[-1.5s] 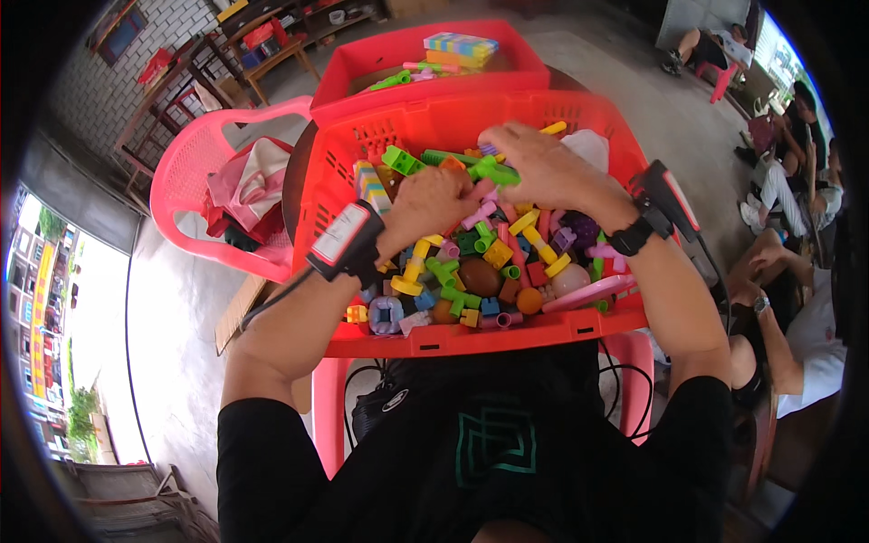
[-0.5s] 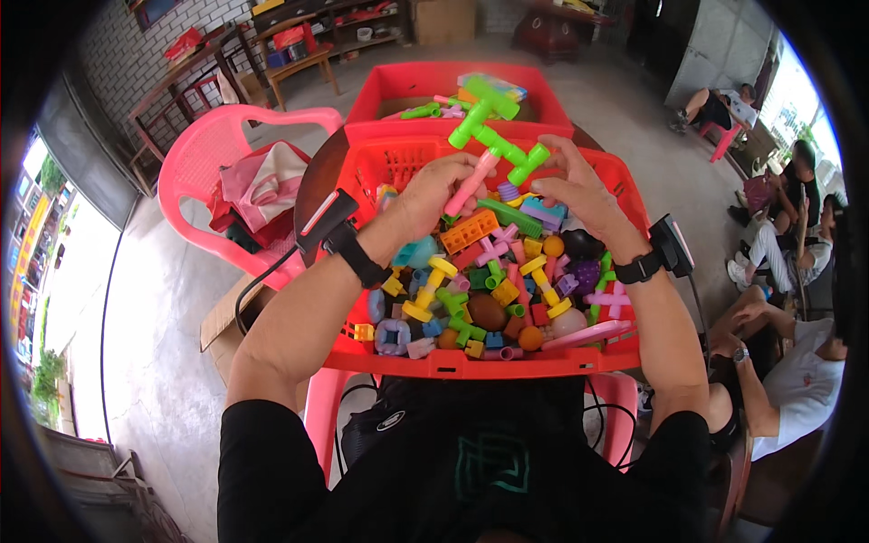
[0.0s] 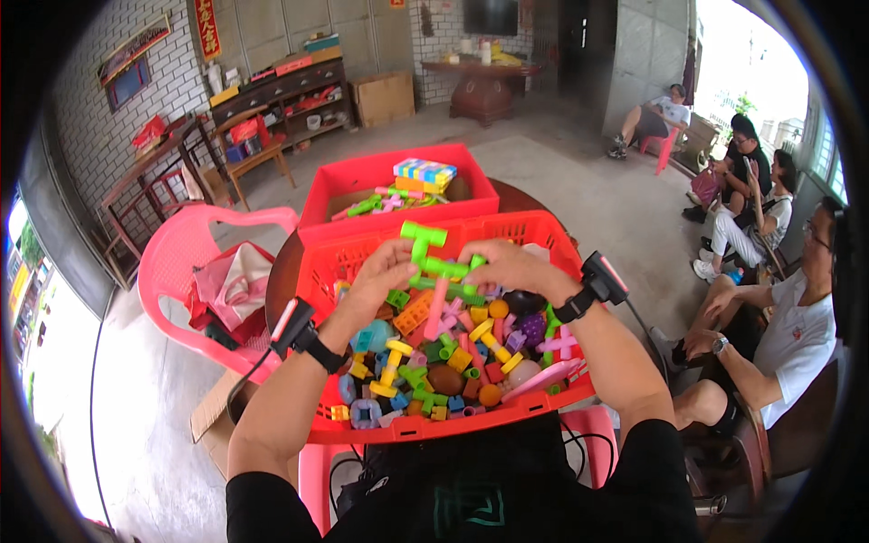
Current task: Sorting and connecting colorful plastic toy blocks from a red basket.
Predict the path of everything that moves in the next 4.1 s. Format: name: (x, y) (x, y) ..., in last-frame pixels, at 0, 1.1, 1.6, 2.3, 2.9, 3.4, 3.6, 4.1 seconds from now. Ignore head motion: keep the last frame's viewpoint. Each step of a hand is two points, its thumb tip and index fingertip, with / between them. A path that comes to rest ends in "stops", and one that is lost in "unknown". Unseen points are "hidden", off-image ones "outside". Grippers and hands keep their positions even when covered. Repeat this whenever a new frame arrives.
green T-pipe assembly: (440, 263) (420, 262) (410, 266) (411, 270) (413, 272) (413, 281) (411, 282) (406, 270)
long pink tube: (436, 308) (434, 269) (426, 270) (426, 276) (429, 279) (429, 281) (427, 287) (414, 288)
left hand: (409, 258)/(414, 246) (410, 280)/(409, 262) (405, 274)/(408, 268) (415, 280)/(410, 278) (416, 291)/(422, 275) (404, 292)/(412, 275) (408, 304)/(410, 293) (401, 299)/(392, 274)
right hand: (468, 280)/(463, 273) (433, 267)/(451, 286) (428, 277)/(448, 288) (428, 282)/(441, 282) (427, 286)/(443, 285) (426, 285)/(444, 293) (426, 292)/(445, 304) (415, 288)/(432, 314)

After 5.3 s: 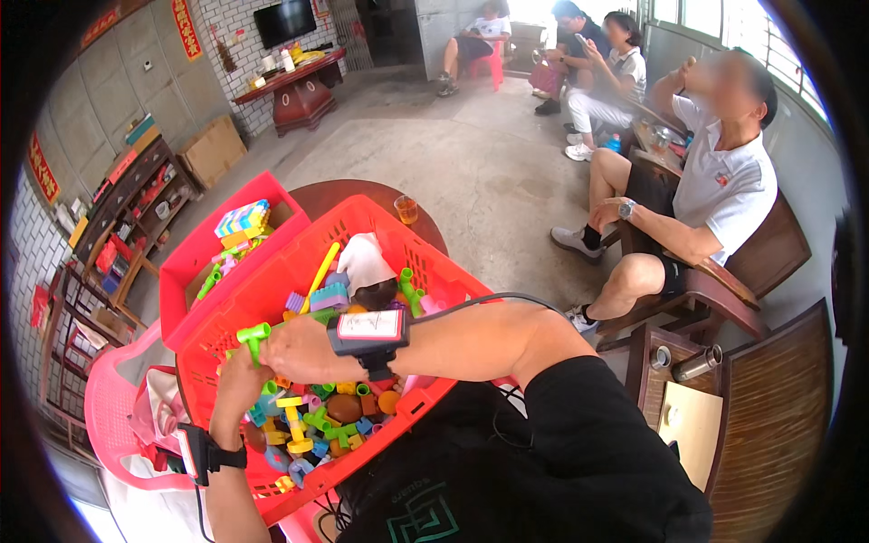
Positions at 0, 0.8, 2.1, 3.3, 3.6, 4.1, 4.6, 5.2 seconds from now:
green T-pipe assembly: (254, 342) (258, 350) (254, 330) (253, 324) (253, 320) (263, 320) (270, 328) (281, 331)
long pink tube: hidden (275, 346) (289, 296) (298, 263) (289, 268) (284, 267) (301, 306) (303, 319)
left hand: (269, 368)/(254, 348) (266, 362)/(267, 341) (240, 341)/(243, 315) (228, 325)/(234, 311) (221, 323)/(232, 311) (236, 326)/(244, 313) (254, 334)/(258, 325) (267, 336)/(274, 326)
right hand: (278, 365)/(285, 359) (285, 350)/(282, 338) (276, 322)/(272, 307) (258, 284)/(256, 286) (267, 269)/(268, 269) (266, 265)/(265, 266) (294, 327)/(294, 309) (290, 338)/(297, 319)

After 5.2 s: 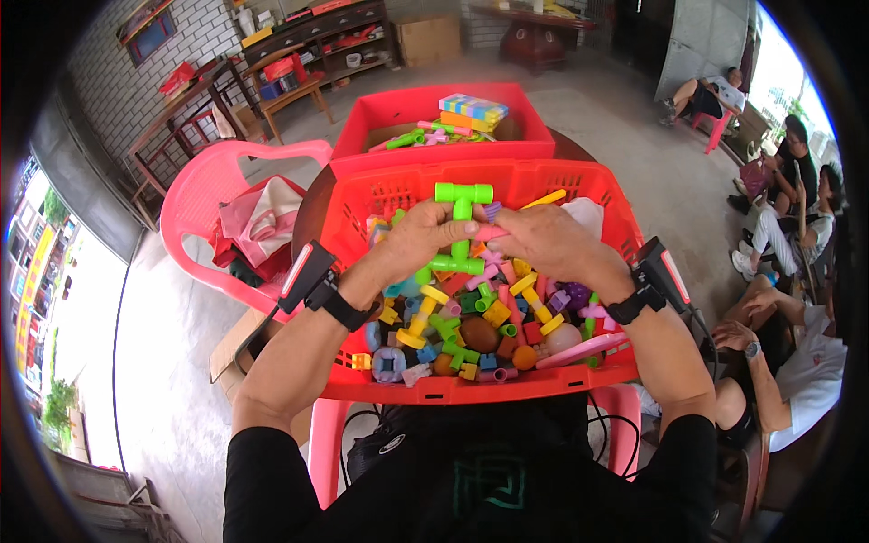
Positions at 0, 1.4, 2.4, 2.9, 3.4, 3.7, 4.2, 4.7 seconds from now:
green T-pipe assembly: (462, 227) (457, 174) (405, 139) stops
long pink tube: (493, 232) (478, 186) hidden hidden (379, 148) stops
lime green brick stack: hidden (448, 237) (448, 237) (454, 244) (448, 234) (444, 233) (449, 217) (453, 213)
left hand: (474, 226)/(479, 221) (427, 184)/(438, 198) (398, 182)/(397, 172) (424, 251)/(434, 236) (417, 255)/(424, 217) (417, 255)/(421, 219) (426, 237)/(422, 206) (431, 206)/(431, 185)
right hand: (496, 243)/(509, 231) (512, 187)/(520, 188) (508, 275)/(506, 260) (513, 286)/(510, 275) (512, 293)/(510, 278) (508, 292)/(508, 279) (512, 293)/(511, 282) (518, 285)/(533, 275)

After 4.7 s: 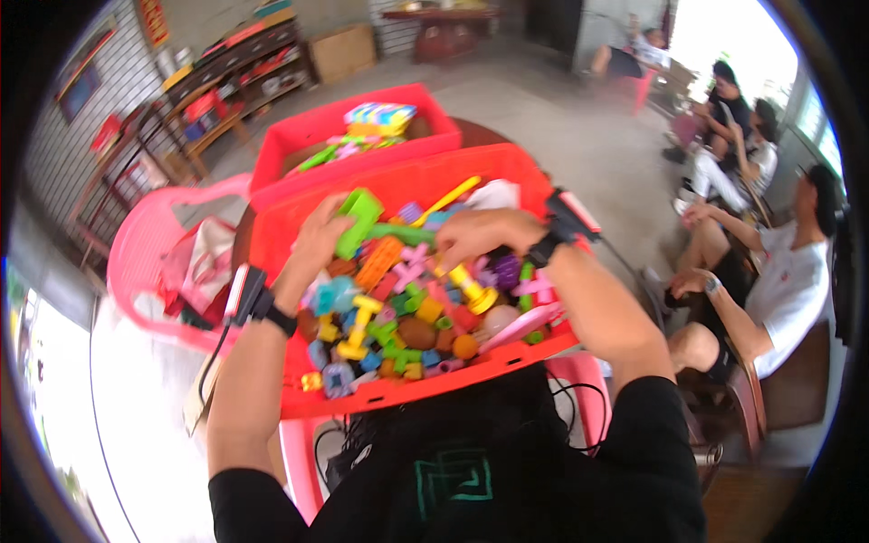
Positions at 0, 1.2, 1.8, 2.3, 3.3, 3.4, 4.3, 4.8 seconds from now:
lime green brick stack: (357, 221) (396, 259) (396, 272) (405, 243) (399, 226) (399, 227) (398, 242) (395, 249)
left hand: (348, 219)/(347, 199) (401, 254)/(402, 231) (400, 263)/(405, 244) (394, 249)/(394, 215) (398, 261)/(398, 222) (399, 259)/(399, 221) (402, 246)/(402, 231) (400, 249)/(398, 241)
right hand: (446, 277)/(460, 265) (417, 246)/(411, 228) (414, 254)/(411, 239) (417, 225)/(409, 213) (401, 240)/(394, 222) (400, 243)/(393, 223) (413, 245)/(403, 223) (409, 250)/(402, 230)

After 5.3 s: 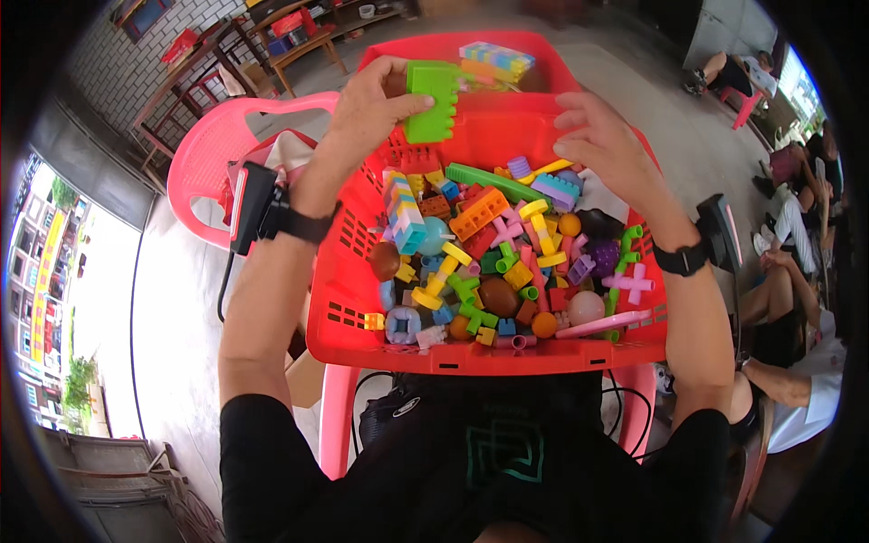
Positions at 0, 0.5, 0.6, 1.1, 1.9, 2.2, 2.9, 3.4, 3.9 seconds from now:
lime green brick stack: (430, 102) (431, 79) (428, 81) (442, 90) (442, 90) (442, 90) (442, 90) hidden hidden
orange and red brick stack: (479, 216) (479, 216) (479, 216) (479, 216) (476, 199) (490, 166) (513, 191) (428, 87) (430, 87)
blue and purple brick stack: (557, 190) (557, 190) (557, 190) (557, 190) (540, 185) (547, 191) (553, 199) (549, 192) (546, 189)
left hand: (420, 95)/(415, 77) (426, 92)/(424, 66) (426, 90)/(418, 66) (420, 88)/(417, 67) (475, 216)/(481, 179) (486, 167)/(498, 150) (512, 192)/(519, 168) (417, 105)/(422, 73) (423, 103)/(402, 74)
right hand: (555, 148)/(557, 107) (578, 187)/(571, 157) (590, 170)/(586, 144) (598, 159)/(596, 144) (548, 200)/(551, 181) (553, 208)/(554, 176) (525, 171)/(528, 174) (565, 202)/(562, 179) (559, 203)/(557, 173)

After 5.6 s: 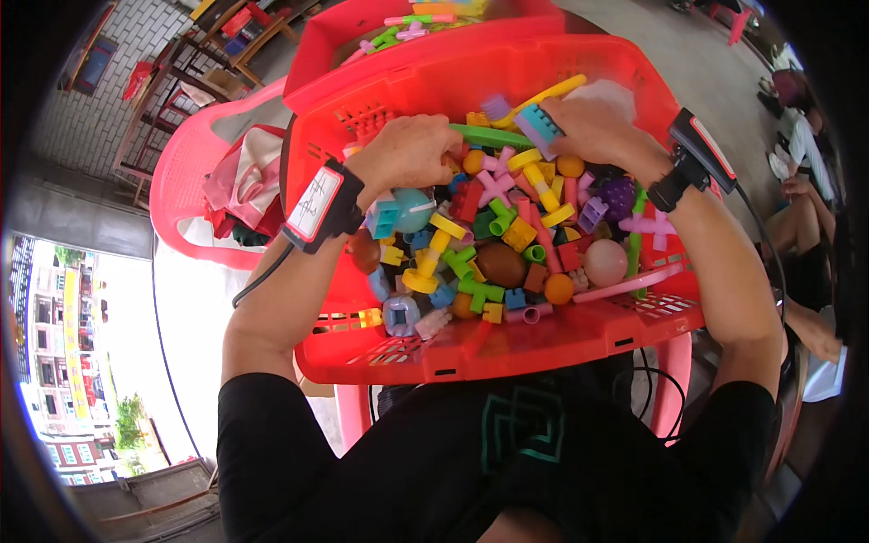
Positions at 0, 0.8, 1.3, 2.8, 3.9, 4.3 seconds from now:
green pipe assembly with pink cross: (649, 225) (649, 225) (649, 225) (642, 226) (511, 85) (492, 99)
left hand: (447, 171)/(447, 158) (520, 303)/(555, 296) (472, 174)/(483, 167) (492, 200)/(498, 176) (490, 137)/(491, 133) (467, 75)/(512, 82)
right hand: (556, 145)/(555, 117) (575, 154)/(548, 122) (579, 156)/(557, 131) (653, 227)/(645, 215) (568, 82)/(556, 101) (532, 107)/(526, 132)

